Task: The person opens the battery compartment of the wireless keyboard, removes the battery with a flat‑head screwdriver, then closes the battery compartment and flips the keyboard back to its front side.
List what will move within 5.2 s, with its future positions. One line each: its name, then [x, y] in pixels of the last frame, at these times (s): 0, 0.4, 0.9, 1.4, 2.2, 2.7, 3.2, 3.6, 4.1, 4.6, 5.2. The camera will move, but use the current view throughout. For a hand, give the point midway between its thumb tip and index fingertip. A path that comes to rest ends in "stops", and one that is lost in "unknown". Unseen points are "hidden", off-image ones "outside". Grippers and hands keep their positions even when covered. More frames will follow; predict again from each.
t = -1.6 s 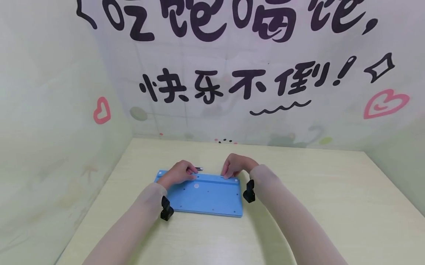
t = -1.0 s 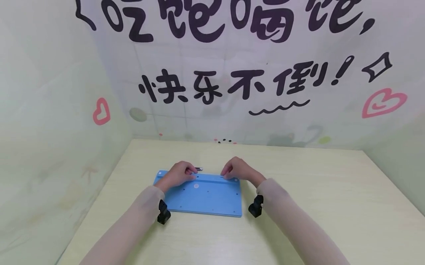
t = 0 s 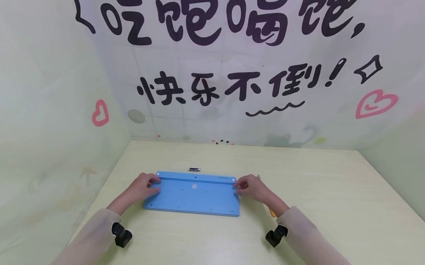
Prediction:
blue wireless keyboard: [193, 194] [193, 194] [193, 194] [192, 192] [193, 183] [193, 182] [193, 179] [191, 173] [188, 167] [186, 163] [182, 160]
left hand: [160, 187] [157, 189] [155, 189] [152, 183] [151, 169] [155, 165] [159, 158] [162, 147] [161, 135] [158, 131] [157, 129]
right hand: [236, 192] [234, 194] [233, 194] [233, 193] [233, 187] [231, 186] [227, 183] [223, 181] [219, 179] [217, 179] [198, 185]

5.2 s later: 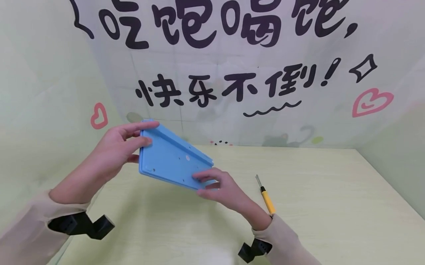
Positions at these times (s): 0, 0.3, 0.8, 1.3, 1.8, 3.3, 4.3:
blue wireless keyboard: [179, 160] [178, 159] [183, 154] [196, 153] [204, 151] [235, 131] [226, 143]
left hand: [154, 130] [155, 129] [170, 119] [194, 109] [207, 106] [195, 154] [179, 162]
right hand: [196, 185] [190, 184] [194, 176] [204, 170] [211, 166] [241, 143] [254, 141]

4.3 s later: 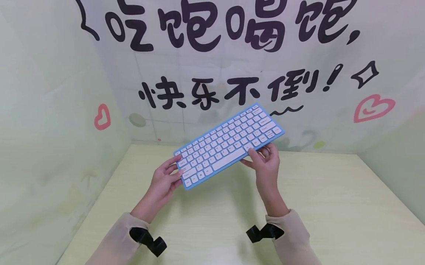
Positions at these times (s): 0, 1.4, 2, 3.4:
blue wireless keyboard: [228, 146] [204, 181] [204, 192] hidden
left hand: [181, 164] [160, 173] [163, 183] unknown
right hand: [256, 144] [248, 178] [244, 193] unknown

